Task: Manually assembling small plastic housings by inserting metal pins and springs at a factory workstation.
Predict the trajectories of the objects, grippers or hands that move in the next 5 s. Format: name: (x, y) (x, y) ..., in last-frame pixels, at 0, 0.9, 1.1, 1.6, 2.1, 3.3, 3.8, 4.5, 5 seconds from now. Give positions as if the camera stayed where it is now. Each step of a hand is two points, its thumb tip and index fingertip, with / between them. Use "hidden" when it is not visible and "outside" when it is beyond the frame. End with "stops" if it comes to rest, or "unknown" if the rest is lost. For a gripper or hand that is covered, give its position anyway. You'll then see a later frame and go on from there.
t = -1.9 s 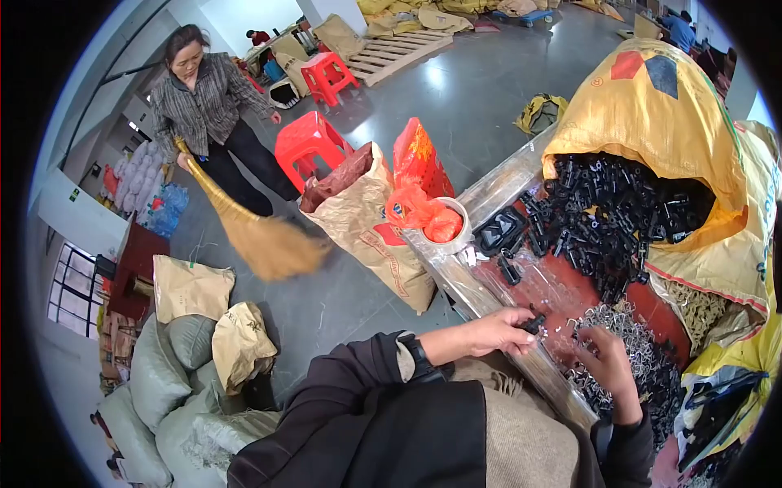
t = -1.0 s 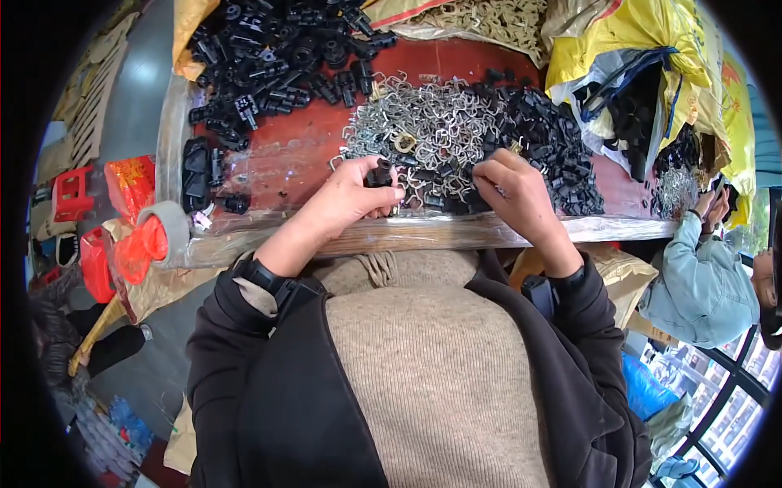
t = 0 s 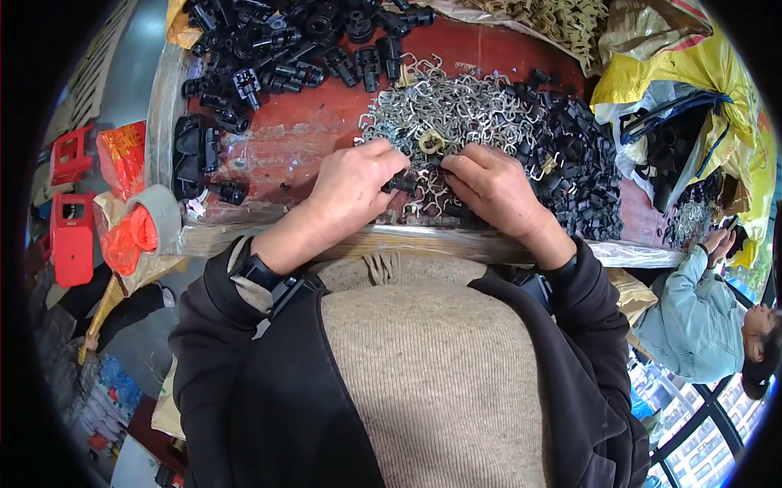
black plastic housing: (400, 183) (385, 154) (391, 164) (381, 157) (377, 151) (395, 150) (397, 147) (365, 149) (372, 157)
left hand: (393, 187)/(397, 169) (414, 168)/(414, 165) (416, 172)/(415, 166) (410, 170)/(407, 169) (403, 159)/(396, 166) (405, 149)/(396, 152) (412, 155)/(399, 148) (399, 151)/(394, 163) (399, 161)/(403, 169)
right hand: (455, 179)/(452, 166) (429, 174)/(428, 171) (429, 178)/(428, 185) (423, 176)/(422, 187) (418, 179)/(419, 170) (420, 165)/(418, 159) (424, 169)/(420, 160) (410, 176)/(409, 162) (414, 182)/(416, 174)

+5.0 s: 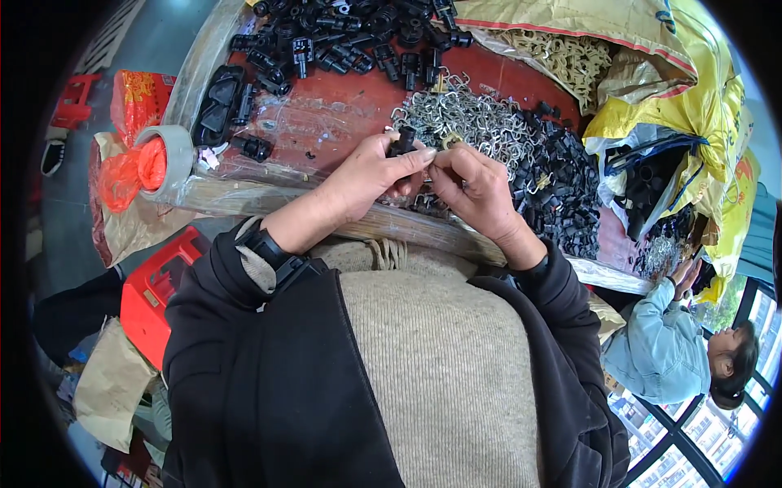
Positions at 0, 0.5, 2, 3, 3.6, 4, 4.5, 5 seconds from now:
black plastic housing: (402, 144) (427, 153) (333, 141) (456, 127) (471, 137) stops
small metal hook: hidden hidden hidden (467, 161) (488, 152) (485, 156) (485, 150) (501, 149)
left hand: (427, 151)/(425, 160) (415, 142)/(431, 146) (313, 140)/(337, 141) (442, 118)/(458, 130) (457, 127)/(468, 134) (463, 134)/(478, 139) (460, 132)/(473, 131) (458, 130)/(474, 134)
right hand: (434, 173)/(438, 166) (428, 172)/(432, 163) (391, 193)/(385, 182) (476, 170)/(478, 158) (496, 154)/(491, 148) (485, 159)/(486, 149) (485, 156)/(490, 155) (502, 152)/(502, 155)

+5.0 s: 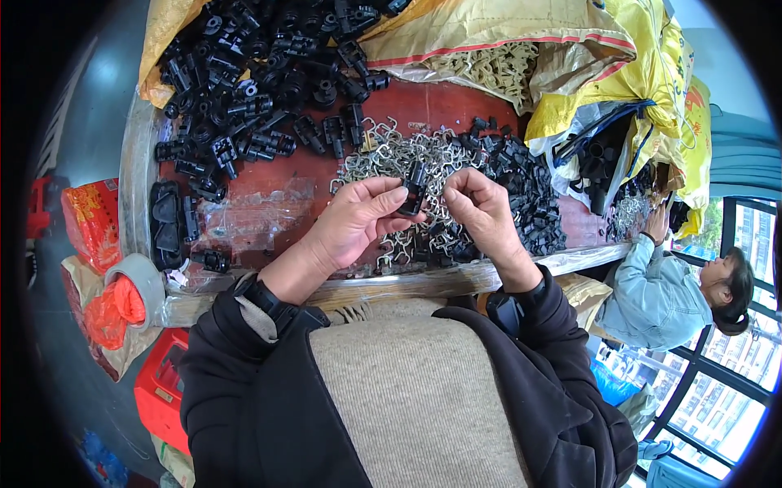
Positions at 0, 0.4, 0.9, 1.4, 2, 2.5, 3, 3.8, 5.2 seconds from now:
black plastic housing: (413, 189) (415, 194) (419, 202) (421, 200) (419, 196) (403, 171) (400, 179) (410, 200) (374, 165)
small metal hook: (444, 190) (432, 205) hidden hidden hidden hidden hidden hidden hidden
beige plastic clip: hidden hidden hidden hidden (390, 139) (427, 169) (405, 186) (408, 206) (370, 172)
black plastic housing: hidden hidden hidden hidden hidden (362, 125) (362, 125) (365, 128) (334, 134)
left hand: (397, 190)/(414, 186) (395, 192)/(410, 194) (405, 202)/(420, 209) (409, 210)/(422, 208) (407, 208)/(422, 198) (390, 180)/(403, 174) (392, 185)/(406, 183) (394, 205)/(413, 209) (360, 162)/(384, 163)
right hand: (446, 194)/(446, 196) (438, 206)/(445, 204) (434, 223)/(438, 216) (431, 207)/(441, 200) (391, 143)/(396, 137) (444, 156)/(434, 158) (412, 174)/(414, 179) (384, 118)/(391, 108) (465, 188)/(469, 179)

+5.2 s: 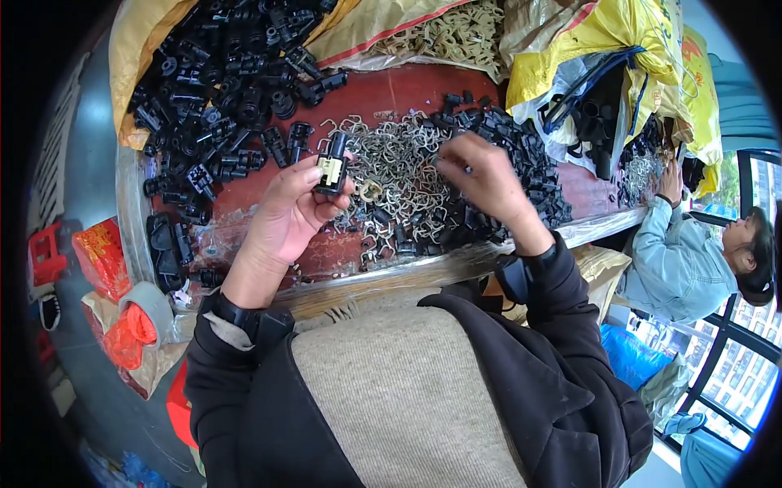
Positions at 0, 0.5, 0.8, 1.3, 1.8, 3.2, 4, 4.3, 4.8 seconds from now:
black plastic housing: (331, 165) (327, 164) (327, 165) (329, 165) (346, 174) (362, 177) (369, 190) (362, 189) (231, 179)
beige plastic clip: (329, 172) (325, 171) (325, 173) (329, 172) (347, 178) (359, 186) (365, 195) (353, 191) (238, 187)
small black plastic button: hidden hidden hidden (382, 204) (393, 186) (371, 174) hidden hidden hidden
left hand: (313, 166)/(344, 160) (312, 168)/(333, 164) (312, 171)/(331, 166) (315, 172)/(335, 161) (334, 179)/(350, 168) (350, 192)/(362, 180) (359, 201)/(374, 202) (351, 197)/(368, 194) (218, 197)/(236, 176)
right hand: (443, 170)/(445, 159) (475, 82)/(478, 74) (431, 174)/(430, 164) (389, 217)/(386, 207) (393, 191)/(380, 188) (369, 191)/(385, 183) (370, 222)/(367, 182) (372, 209)/(374, 171) (298, 225)/(274, 213)

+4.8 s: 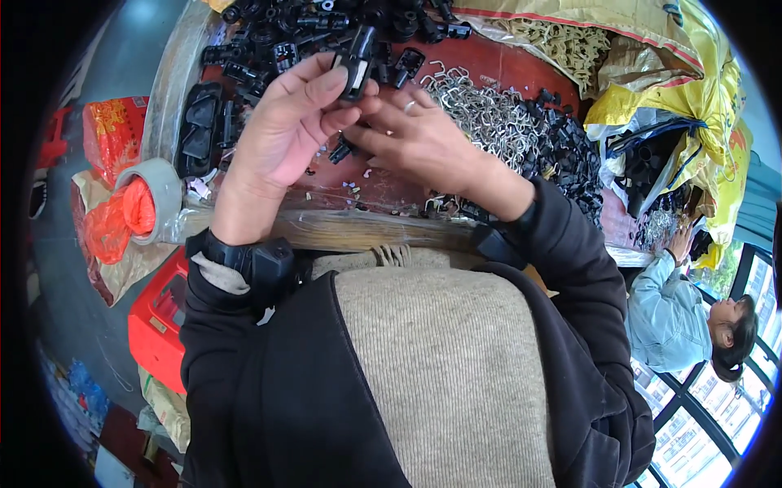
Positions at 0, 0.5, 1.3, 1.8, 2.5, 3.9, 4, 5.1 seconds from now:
black plastic housing: (356, 63) (374, 87) (448, 108) (428, 105) (430, 120) (463, 167) (469, 164) (466, 180)
beige plastic clip: (359, 74) (360, 92) (436, 108) (420, 106) (420, 123) (447, 168) (452, 163) hidden
black plastic handle sleeve: hidden hidden hidden (647, 149) (637, 170) (522, 158) (524, 161) (507, 197)
left hand: (333, 74)/(358, 65) (342, 95)/(360, 81) (434, 101)/(439, 104) (418, 101)/(419, 97) (414, 118)/(422, 114) (456, 174)/(459, 146) (457, 166)/(458, 144) (473, 180)/(468, 168)
right hand: (375, 149)/(358, 126) (416, 70)/(424, 31) (606, 151)/(611, 144) (642, 140)/(651, 141) (632, 173)/(646, 167) (543, 169)/(531, 141) (543, 168)/(531, 143) (501, 220)/(508, 176)

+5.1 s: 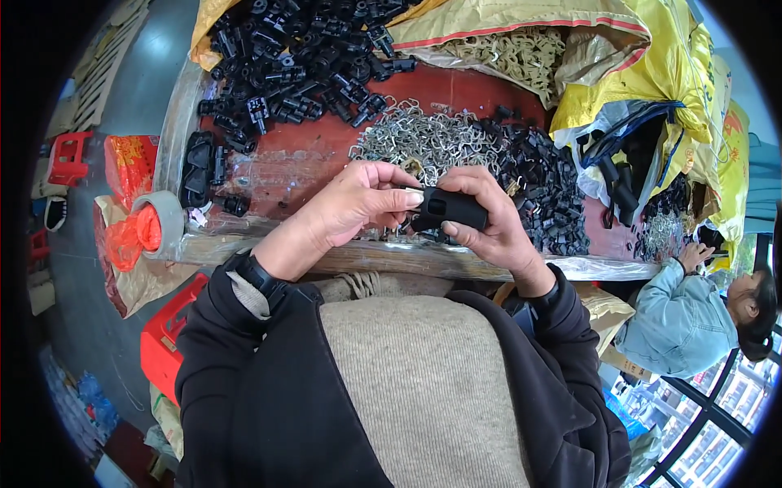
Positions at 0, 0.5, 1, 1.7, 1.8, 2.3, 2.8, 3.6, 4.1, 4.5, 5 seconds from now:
black plastic handle sleeve: (452, 210) (438, 198) (432, 205) (581, 261) (600, 297) hidden hidden hidden hidden hidden hidden
black plastic housing: (368, 109) (368, 109) (368, 109) (368, 109) (368, 109) (368, 109) (375, 106) (336, 104) (314, 126) (336, 143) (341, 147)
left hand: (415, 197)/(417, 188) (416, 188)/(417, 185) (413, 190)/(416, 165) (388, 170)/(392, 148) (394, 171)/(397, 147) (375, 202)/(377, 185) (376, 121)/(374, 104) (348, 116)/(340, 92) (319, 133)/(312, 117) (323, 140)/(329, 137) (326, 145)/(337, 139)
right hand: (445, 232)/(448, 189) (428, 215)/(441, 174) (440, 243)/(406, 169) (600, 248)/(582, 231) (615, 283)/(606, 273) (531, 229)/(536, 212) (428, 178)/(422, 166) (389, 205)/(378, 196) (381, 200)/(376, 193) (380, 212)/(369, 204) (383, 199)/(376, 195)

